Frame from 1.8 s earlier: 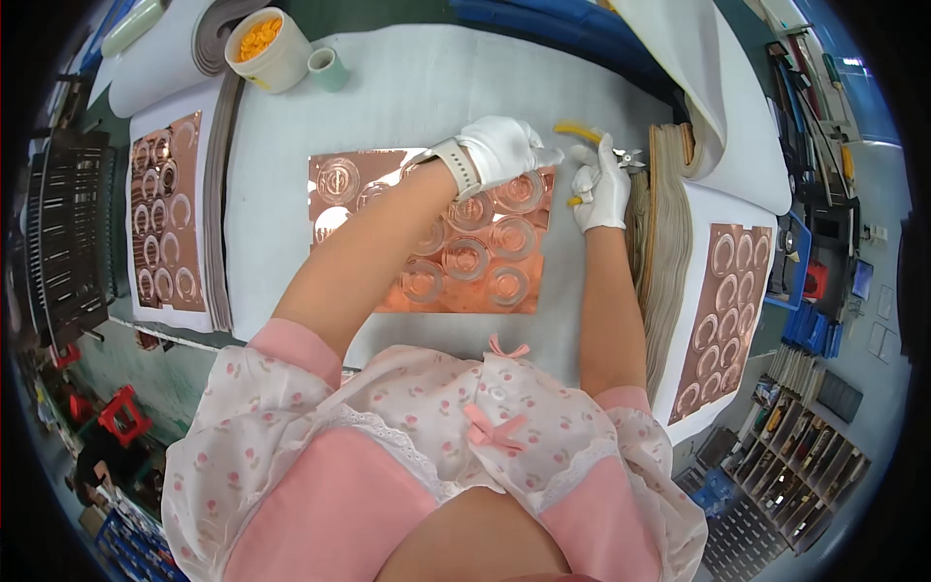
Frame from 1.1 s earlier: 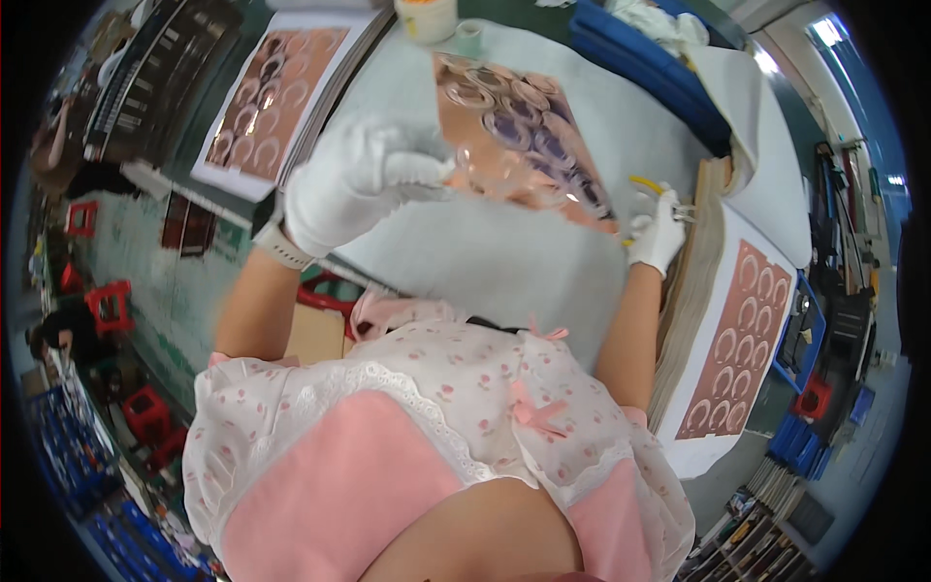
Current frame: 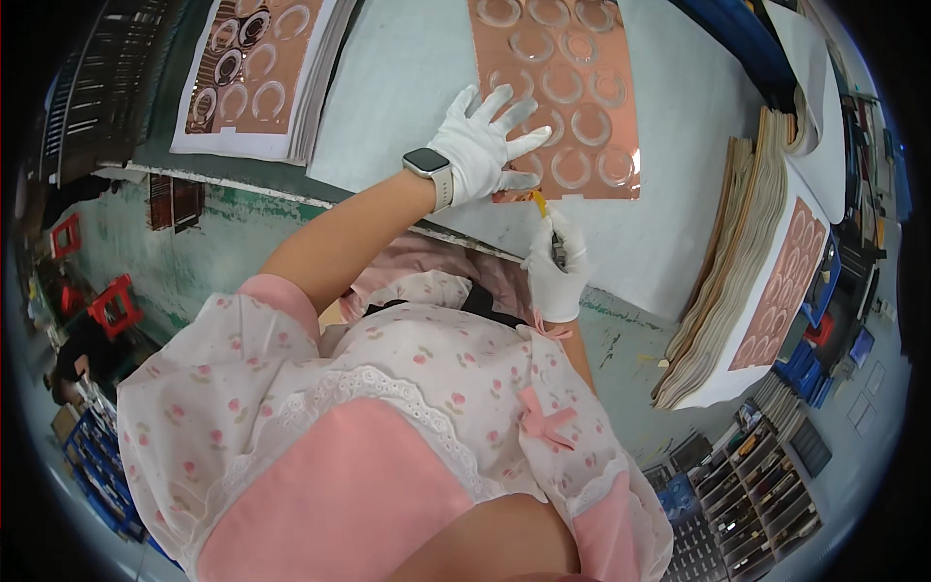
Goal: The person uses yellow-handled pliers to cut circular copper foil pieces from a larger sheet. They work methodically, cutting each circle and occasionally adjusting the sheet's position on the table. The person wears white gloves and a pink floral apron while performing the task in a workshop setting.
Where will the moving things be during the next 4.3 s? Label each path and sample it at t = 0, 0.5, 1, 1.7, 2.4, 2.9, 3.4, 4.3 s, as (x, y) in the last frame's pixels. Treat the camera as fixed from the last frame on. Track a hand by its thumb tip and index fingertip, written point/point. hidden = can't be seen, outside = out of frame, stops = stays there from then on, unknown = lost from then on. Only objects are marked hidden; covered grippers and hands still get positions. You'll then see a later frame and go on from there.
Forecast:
embossed copper foil sheet: (557, 84) (564, 84) (561, 86) (561, 84) (559, 86) (563, 83) (578, 75) (284, 10)
yellow-handled pliers: (554, 240) (516, 247) (543, 247) (548, 238) (617, 248) (646, 196) (677, 225) (482, 83)
left hand: (530, 176)/(547, 128) (532, 180)/(547, 128) (532, 182)/(548, 130) (533, 182)/(548, 131) (516, 118)/(517, 80) (518, 75)/(523, 80) (529, 81)/(540, 75) outside
right hand: (537, 230)/(545, 213) (504, 243)/(510, 222) (522, 230)/(527, 214) (525, 229)/(532, 210) (614, 226)/(604, 219) (666, 171)/(641, 169) (711, 216)/(705, 214) (493, 31)/(497, 51)

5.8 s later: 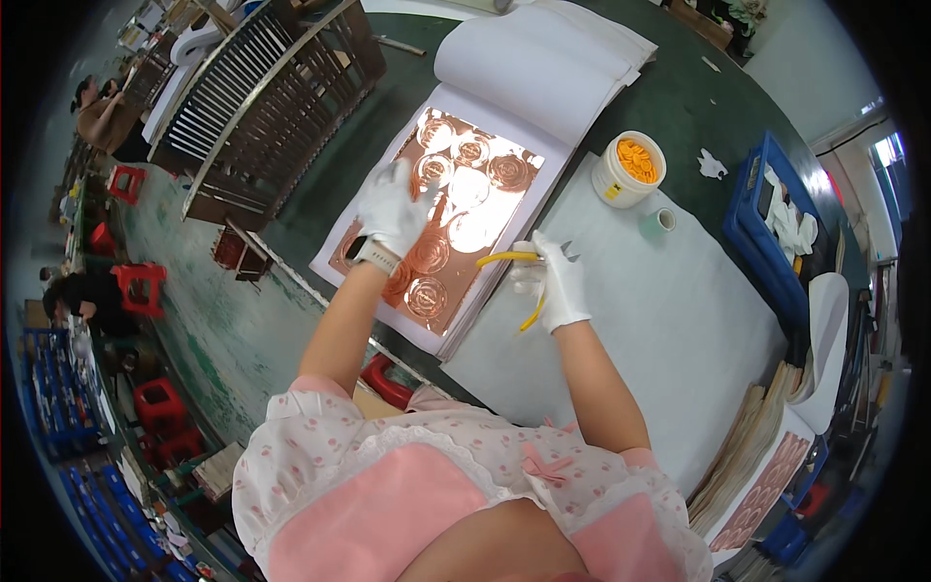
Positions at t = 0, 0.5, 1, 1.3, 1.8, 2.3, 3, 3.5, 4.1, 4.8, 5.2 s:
embossed copper foil sheet: (444, 218) (433, 220) (423, 216) (427, 217) (416, 228) (428, 219) stops
embossed copper foil sheet: (765, 493) (765, 493) (765, 493) (765, 493) (765, 493) (765, 493) (765, 493) (765, 490) (779, 480) (640, 362) (643, 369)
yellow-handled pliers: (543, 263) (602, 221) (562, 190) (560, 191) (626, 315) (650, 464) (722, 566) (737, 554) outside (635, 465) (635, 476)
left hand: (435, 185)/(406, 160) (536, 191)/(531, 155) (537, 192)/(533, 156) (537, 190)/(534, 155) (542, 189)/(532, 150) (665, 359)/(674, 344) (772, 428)/(781, 408) (779, 437)/(757, 431) (753, 455)/(758, 445) (574, 336)/(596, 355) (572, 390)/(586, 380)
right hand: (536, 235)/(521, 246) (584, 202)/(584, 199) (547, 187)/(548, 175) (546, 185)/(547, 173) (617, 302)/(618, 288) (644, 459)/(650, 449) (738, 560)/(738, 560) (750, 541)/(751, 545) (750, 577)/outside (644, 461)/(626, 462) (627, 492)/(625, 472)

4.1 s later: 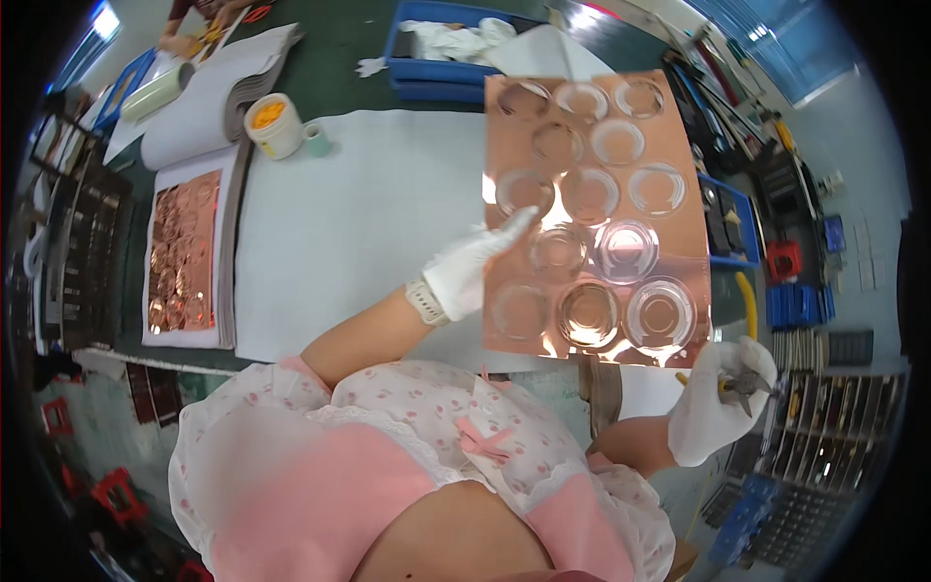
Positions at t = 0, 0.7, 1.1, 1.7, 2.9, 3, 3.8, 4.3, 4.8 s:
embossed copper foil sheet: (592, 215) (368, 244) (362, 246) (366, 241) (378, 239) stops
yellow-handled pliers: (739, 372) (469, 338) (460, 345) (425, 362) (393, 370) (404, 366) (472, 318) (504, 319) (483, 333)
left hand: (519, 220)/(541, 213) (298, 265)/(339, 269) (321, 305)/(343, 293) (382, 323)/(386, 293) (370, 294)/(383, 303) (361, 294)/(374, 304) (322, 297)/(329, 297) (422, 309)/(434, 282) (425, 311)/(437, 282)
right hand: (703, 351)/(742, 344) (473, 328)/(460, 342) (458, 365)/(453, 349) (407, 378)/(424, 371) (380, 378)/(406, 369) (390, 375)/(410, 367) (449, 317)/(453, 332) (483, 313)/(485, 305) (462, 325)/(465, 316)

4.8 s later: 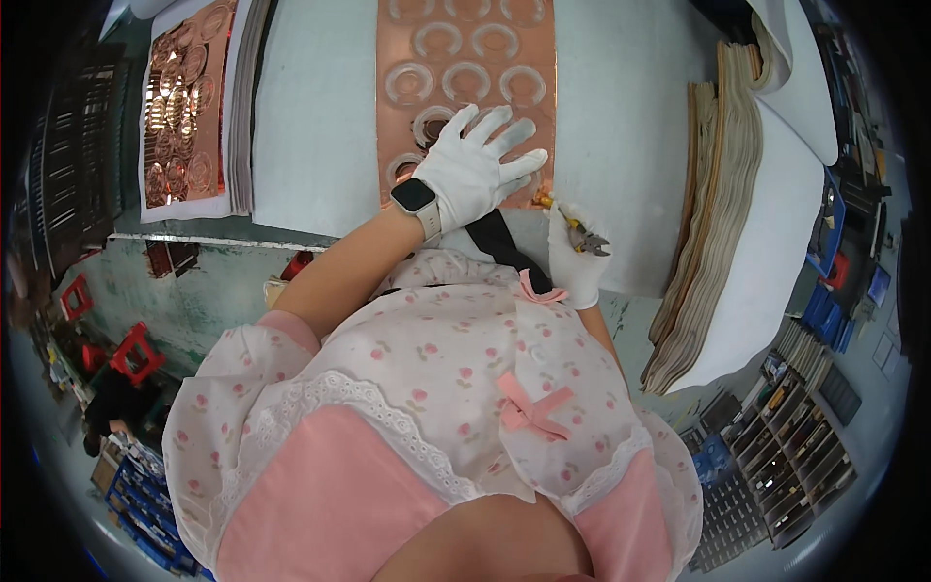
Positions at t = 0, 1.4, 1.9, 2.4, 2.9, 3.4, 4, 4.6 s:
embossed copper foil sheet: (465, 84) outside (415, 69) (409, 65) (413, 71) (415, 77) (423, 95) (427, 116)
yellow-handled pliers: (577, 233) (617, 180) (636, 187) (588, 44) (604, 76) (622, 91) (577, 250) (594, 211)
right hand: (554, 215)/(560, 205) (599, 164)/(592, 176) (610, 180)/(620, 187) (612, 59)/(614, 61) (612, 92)/(621, 90) (625, 104)/(618, 90) (545, 254)/(534, 255) (579, 230)/(610, 238)

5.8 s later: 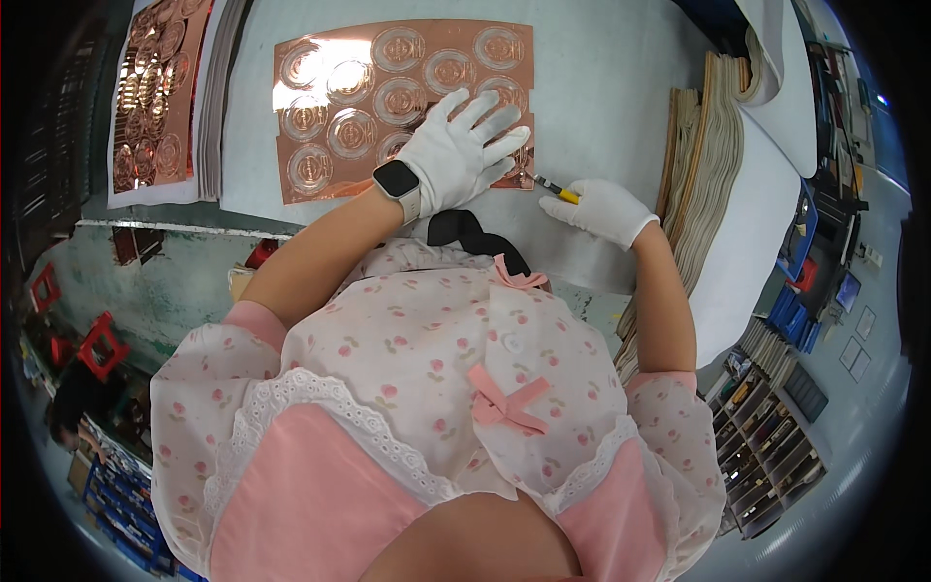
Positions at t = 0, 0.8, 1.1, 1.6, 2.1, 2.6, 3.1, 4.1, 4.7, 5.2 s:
yellow-handled pliers: (563, 192) (563, 191) (574, 201) (561, 203) (479, 204) (407, 237) (372, 237) (373, 228) (374, 227) (368, 236)
left hand: (505, 163)/(522, 133) (504, 162)/(522, 132) (507, 162)/(523, 130) (465, 201)/(471, 176) (250, 202)/(262, 186) (337, 168)/(322, 195) (329, 160)/(314, 190) (329, 161)/(311, 193) (330, 160)/(316, 191) (319, 150)/(318, 186)
right hand: (547, 207)/(576, 221) (556, 200)/(580, 212) (558, 217)/(582, 225) (543, 209)/(561, 235) (451, 216)/(462, 223) (384, 264)/(420, 248) (345, 258)/(392, 263) (355, 240)/(384, 257) (350, 240)/(393, 258) (343, 239)/(382, 257)

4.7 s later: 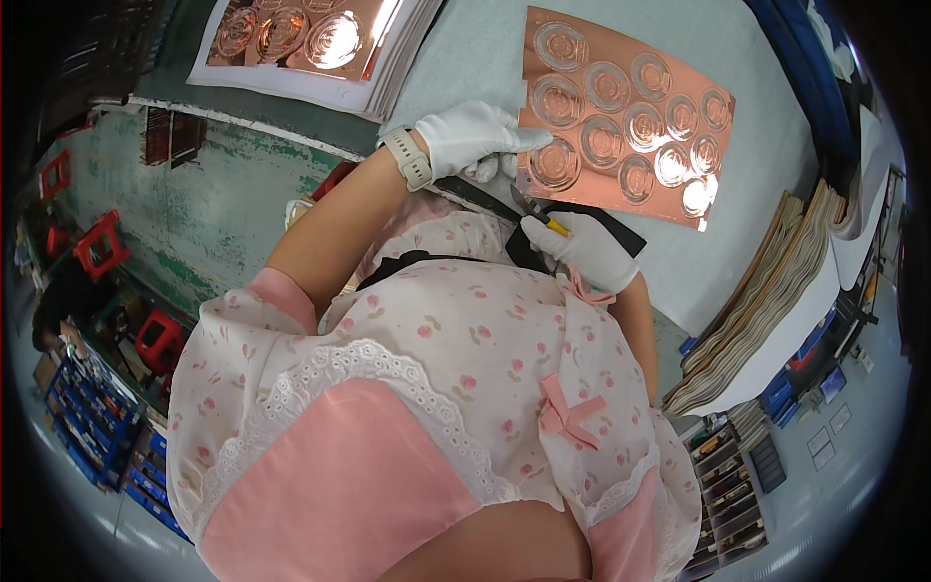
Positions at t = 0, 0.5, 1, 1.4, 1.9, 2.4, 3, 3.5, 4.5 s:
yellow-handled pliers: (545, 220) (532, 225) (568, 241) (648, 159) (567, 172) (534, 197) (536, 202) (533, 197) (533, 209)
left hand: (550, 141)/(512, 163) (539, 124)/(507, 156) (522, 76)/(508, 108) (552, 6)/(534, 28) (562, 5)/(546, 29) (568, 60)/(561, 16) unknown
right hand: (524, 226)/(549, 255) (510, 221)/(533, 248) (558, 252)/(576, 246) (622, 153)/(635, 167) (560, 179)/(576, 177) (538, 214)/(551, 215) (533, 219)/(546, 215) (513, 212)/(545, 215) (527, 215)/(546, 222)

